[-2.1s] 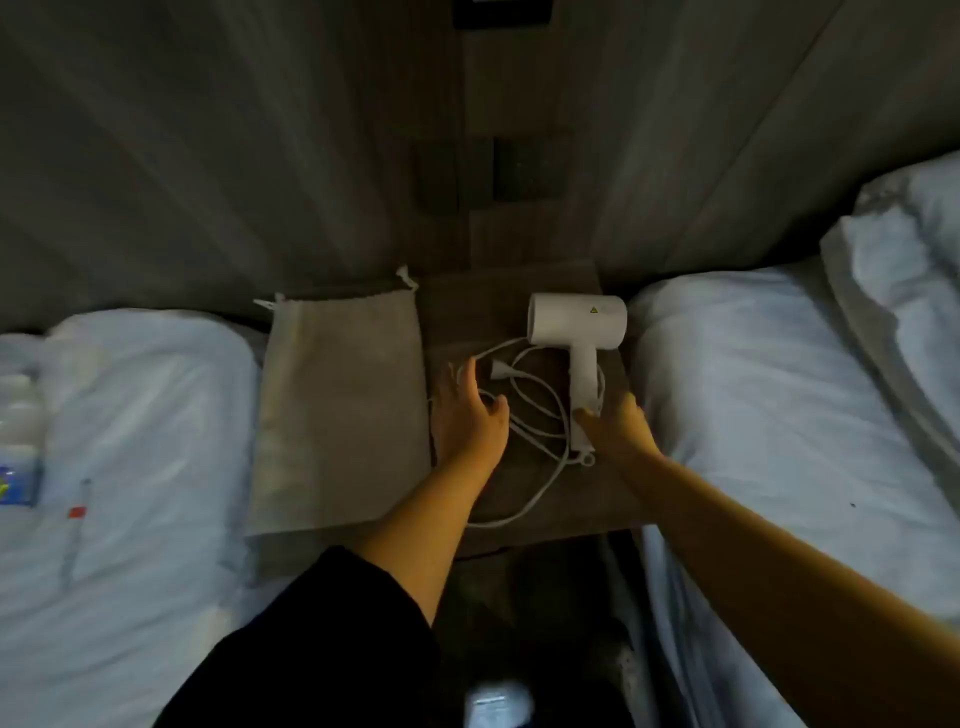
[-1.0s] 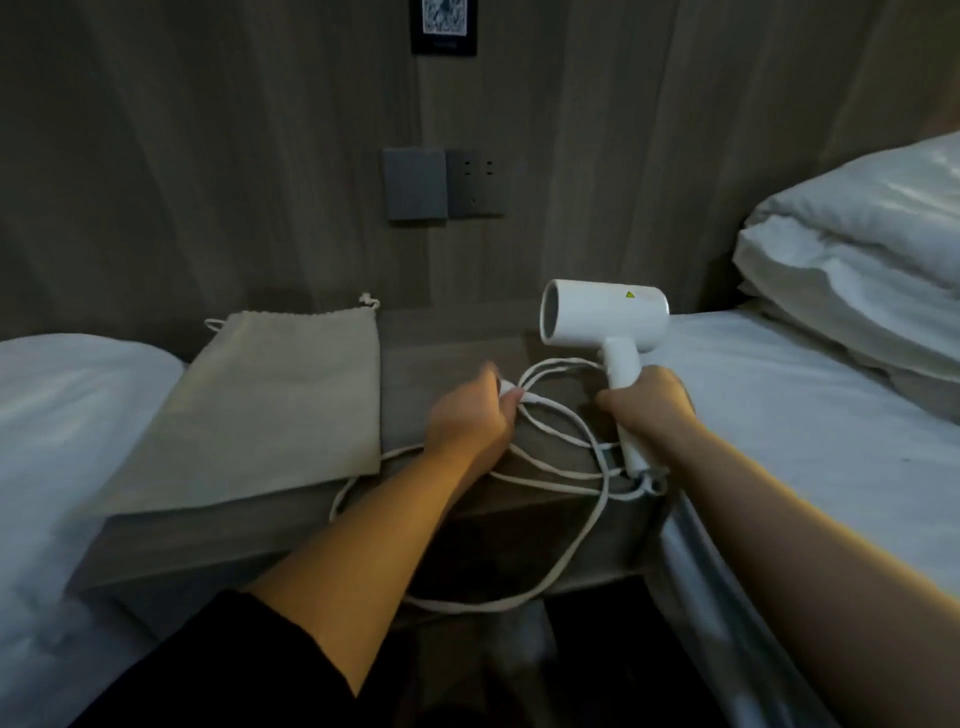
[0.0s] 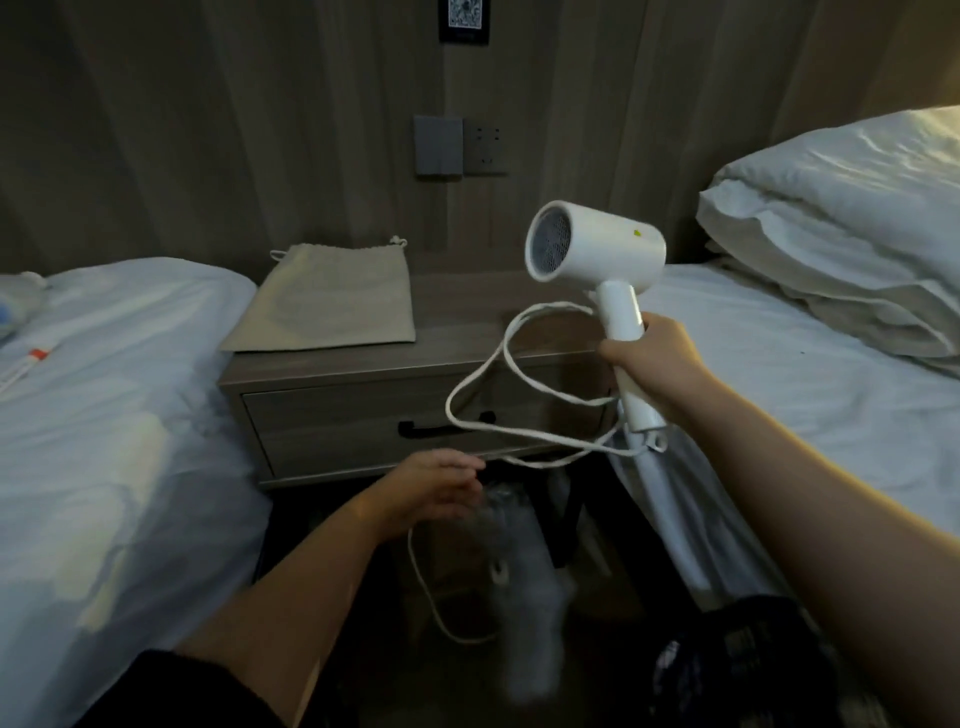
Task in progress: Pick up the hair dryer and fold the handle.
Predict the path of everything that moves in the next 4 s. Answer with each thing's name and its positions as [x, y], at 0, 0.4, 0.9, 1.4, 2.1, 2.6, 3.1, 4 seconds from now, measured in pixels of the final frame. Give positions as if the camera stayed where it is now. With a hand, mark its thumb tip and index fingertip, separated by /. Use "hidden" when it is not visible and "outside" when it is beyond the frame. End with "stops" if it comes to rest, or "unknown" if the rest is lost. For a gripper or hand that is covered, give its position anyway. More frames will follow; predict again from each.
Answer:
white hair dryer with power cord: [605, 270] [489, 366] [455, 420] [442, 395] [413, 381] [477, 428] [474, 423] [480, 435]
left hand: [473, 477]/[485, 470] [399, 359]/[440, 371] [447, 420]/[446, 390] [434, 399]/[423, 372] [422, 382]/[375, 353] [475, 434]/[450, 371] [474, 419]/[445, 379] [446, 392]/[423, 390]
right hand: [599, 350]/[609, 345] [540, 423]/[540, 403] [548, 417]/[535, 423] [595, 440]/[599, 460] [578, 431]/[580, 438] [521, 430]/[542, 460] [518, 416]/[542, 456] [517, 400]/[522, 453]

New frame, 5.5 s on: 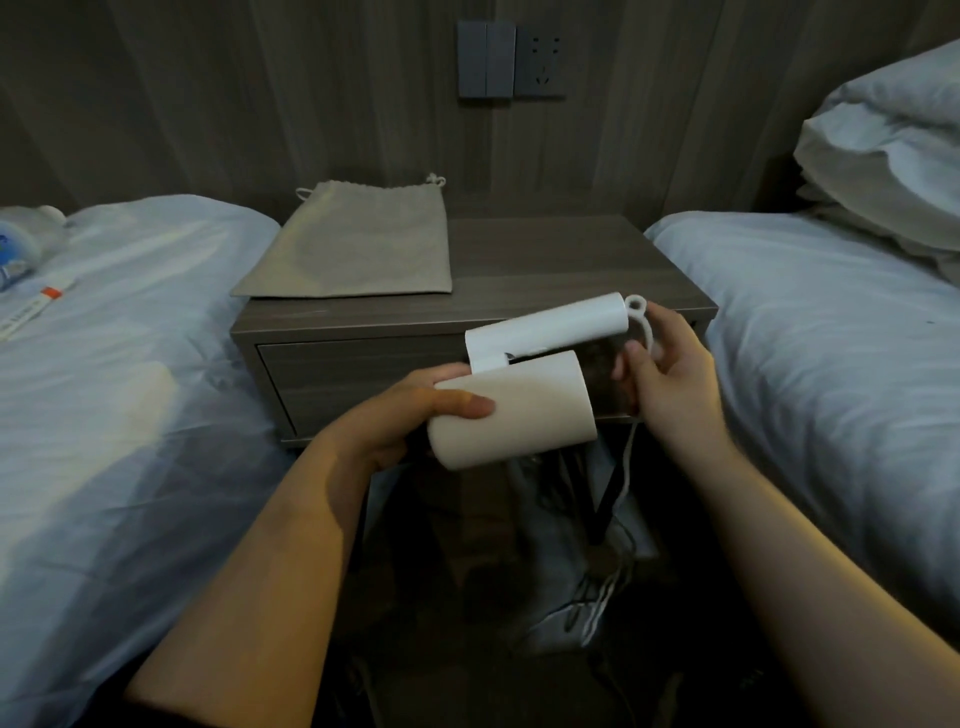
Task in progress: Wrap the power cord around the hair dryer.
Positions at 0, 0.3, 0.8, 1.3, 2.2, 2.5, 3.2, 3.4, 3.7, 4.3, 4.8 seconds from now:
white hair dryer with power cord: [522, 390] [525, 345] [499, 298] [506, 315] [548, 421] [557, 470] [566, 421] [566, 396] [554, 373] [497, 332] [529, 354]
left hand: [496, 413]/[511, 385] [497, 356]/[504, 361] [495, 313]/[476, 312] [513, 355]/[462, 310] [542, 466]/[533, 383] [524, 510]/[544, 435] [534, 444]/[544, 407] [539, 417]/[545, 392] [520, 377]/[536, 376] [489, 343]/[469, 328] [535, 396]/[500, 326]
right hand: [630, 339]/[620, 311] [594, 371]/[593, 353] [541, 456]/[512, 405] [579, 446]/[528, 430] [583, 413]/[572, 408] [601, 386]/[649, 392] [600, 388]/[583, 377] [582, 393]/[574, 375] [593, 403]/[589, 430] [571, 412]/[559, 433] [574, 443]/[553, 445]

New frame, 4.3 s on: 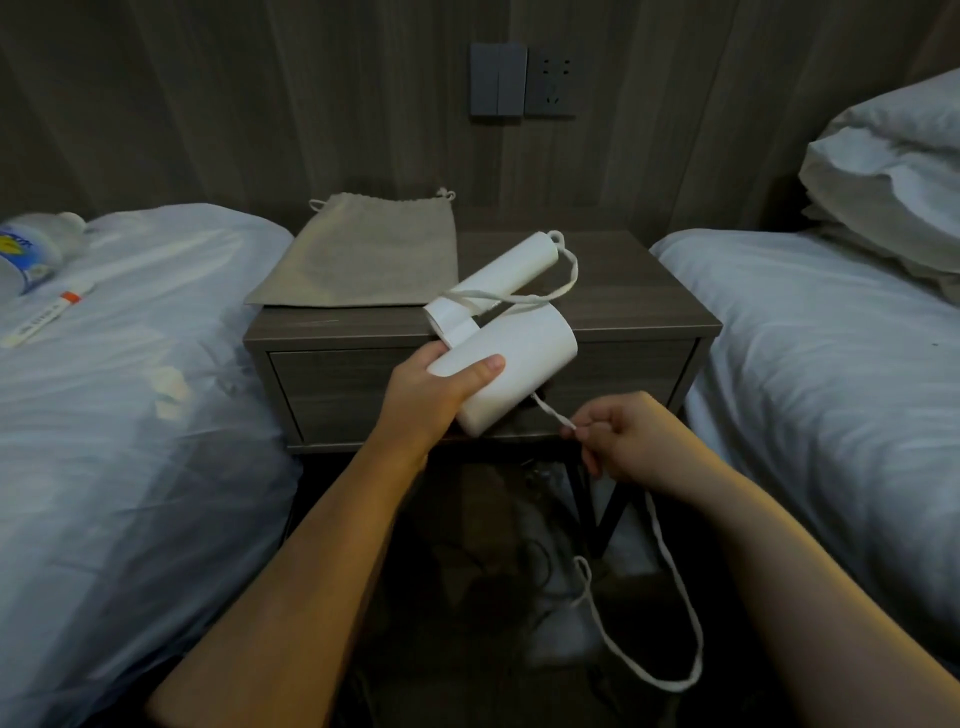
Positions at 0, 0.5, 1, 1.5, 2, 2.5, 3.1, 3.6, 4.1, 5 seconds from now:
white hair dryer with power cord: [504, 345] [536, 367] [537, 390] [542, 426] [542, 467] [544, 501] [547, 480] [556, 405] [553, 391] [529, 411]
left hand: [496, 356]/[477, 340] [541, 409]/[508, 339] [531, 430]/[510, 347] [531, 456]/[530, 382] [515, 505]/[536, 433] [511, 519]/[541, 460] [517, 499]/[545, 441] [529, 420]/[538, 394] [545, 400]/[524, 383] [465, 351]/[479, 347]
right hand: [575, 425]/[564, 445] [578, 456]/[557, 458] [585, 461]/[598, 477] [617, 460]/[575, 456] [592, 408]/[640, 405] [616, 413]/[612, 429] [624, 405]/[624, 404] [587, 439]/[581, 421] [581, 393]/[541, 389] [547, 411]/[526, 402]

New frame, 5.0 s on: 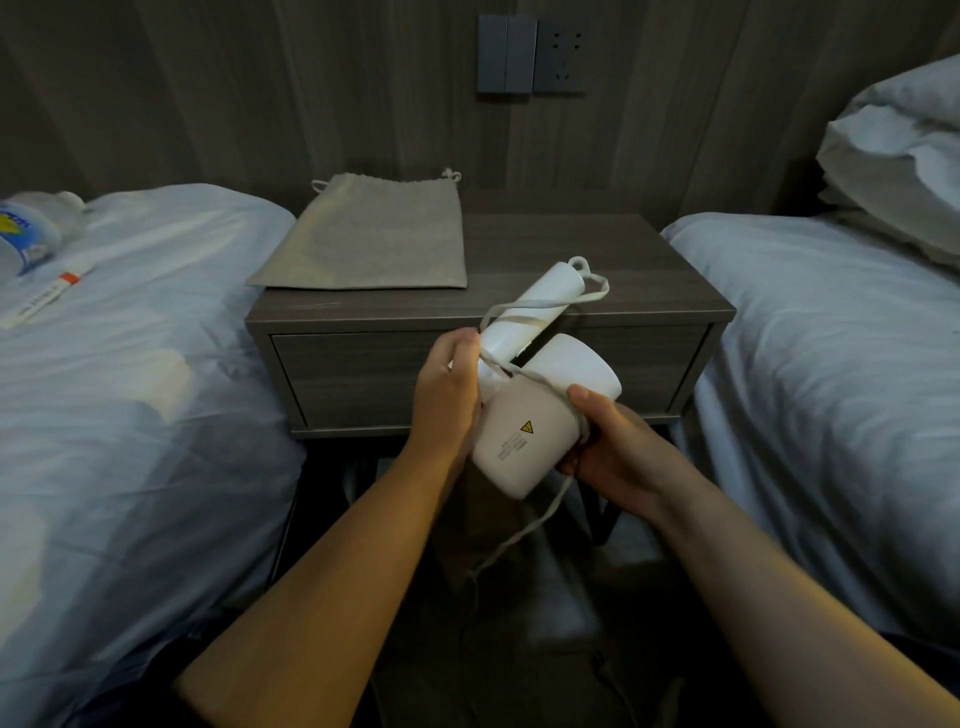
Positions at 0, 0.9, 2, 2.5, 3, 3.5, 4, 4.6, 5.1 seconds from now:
white hair dryer with power cord: [537, 396] [559, 373] [536, 328] [541, 340] [551, 402] [564, 423] [575, 449] [611, 497] [593, 412]
left hand: [472, 334]/[486, 331] [571, 432]/[502, 291] [540, 398]/[479, 257] [531, 408]/[513, 274] [526, 459]/[547, 322] [531, 473]/[570, 345] [540, 494]/[588, 373] [566, 537]/[614, 401] [557, 452]/[563, 342]
right hand: [557, 396]/[534, 388] [576, 360]/[555, 381] [584, 420]/[578, 436] [606, 403]/[604, 421] [596, 416]/[634, 427] [602, 382]/[662, 392] [649, 370]/[634, 381] [657, 405]/[624, 398] [607, 407]/[613, 408]

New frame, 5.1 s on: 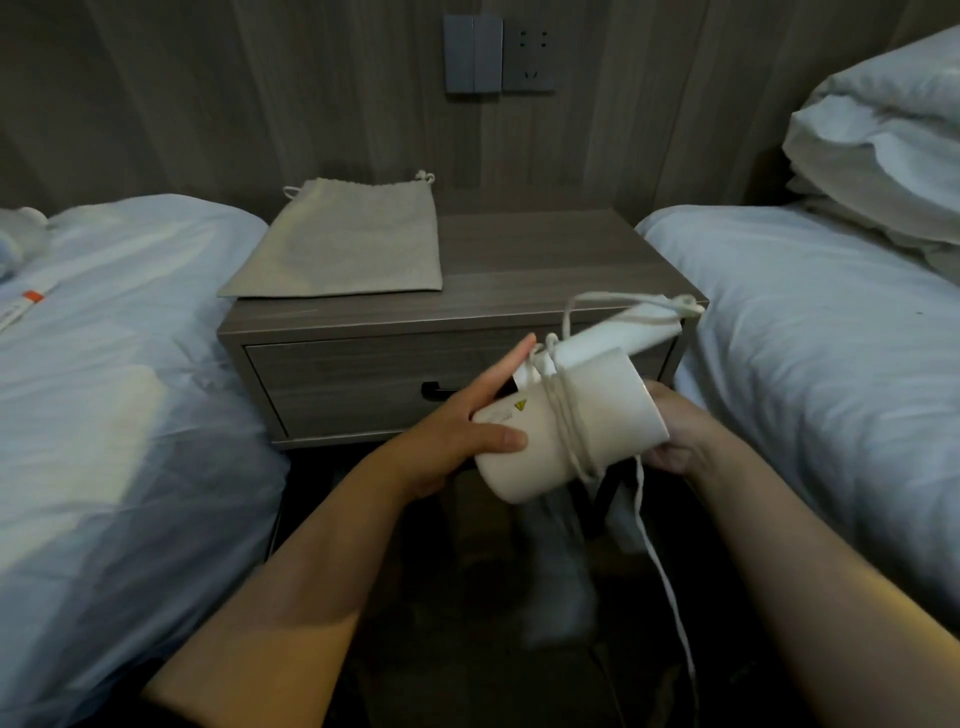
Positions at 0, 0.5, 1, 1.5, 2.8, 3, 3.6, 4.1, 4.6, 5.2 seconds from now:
white hair dryer with power cord: [570, 408] [550, 365] [552, 372] [519, 339] [541, 431] [552, 444] [569, 473] [574, 488] [587, 468] [539, 362]
left hand: [533, 451]/[537, 340] [542, 410]/[493, 303] [558, 440]/[497, 303] [531, 410]/[471, 281] [511, 480]/[548, 366] [519, 490]/[564, 383] [539, 516]/[591, 415] [536, 536]/[587, 430] [549, 531]/[582, 403] [538, 421]/[504, 311]
right hand: [585, 402]/[590, 404] [582, 372]/[555, 386] [566, 394]/[555, 396] [568, 371]/[574, 436] [596, 401]/[569, 379] [595, 387]/[640, 382] [601, 390]/[587, 391] [590, 390]/[631, 410] [626, 418]/[606, 404] [592, 380]/[567, 382]

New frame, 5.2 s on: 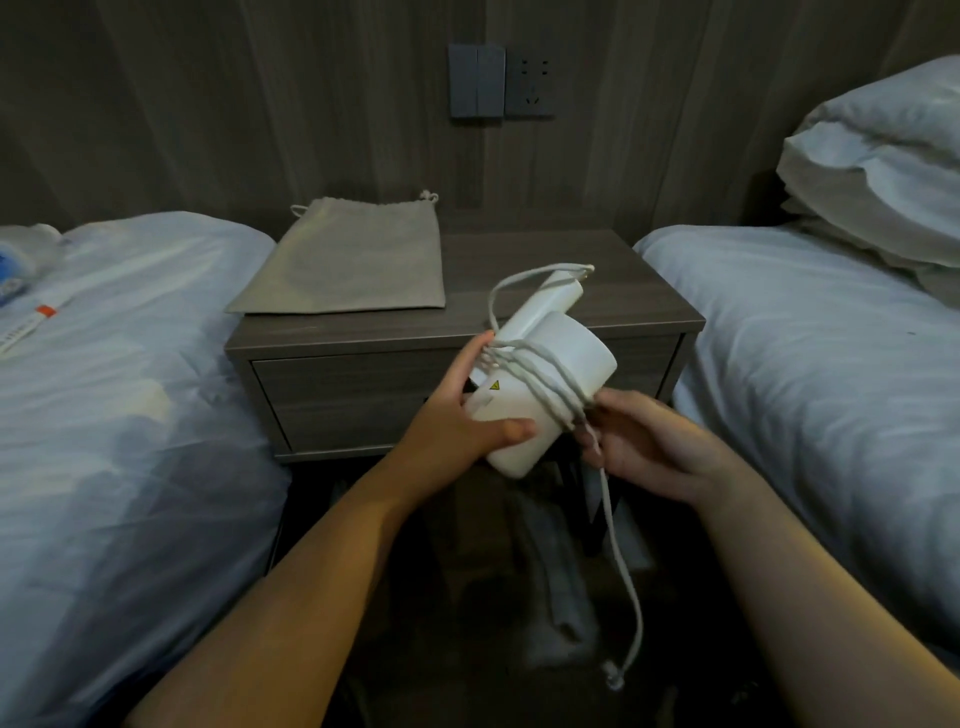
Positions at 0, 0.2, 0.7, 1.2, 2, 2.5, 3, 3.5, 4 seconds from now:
white hair dryer with power cord: [540, 380] [543, 384] [535, 387] [522, 372] [505, 358] [503, 355] [536, 416] [561, 428] [553, 398]
left hand: [538, 438]/[505, 330] [552, 438]/[517, 331] [532, 400]/[502, 340] [520, 379]/[488, 333] [519, 399]/[460, 304] [507, 421]/[474, 309] [534, 478]/[523, 353] [553, 462]/[542, 363] [545, 422]/[526, 353]
right hand: [591, 398]/[566, 400] [580, 376]/[546, 402] [550, 378]/[540, 415] [534, 398]/[535, 398] [563, 399]/[546, 414] [576, 443]/[580, 461] [631, 351]/[603, 356] [596, 372]/[602, 398] [586, 399]/[590, 419]

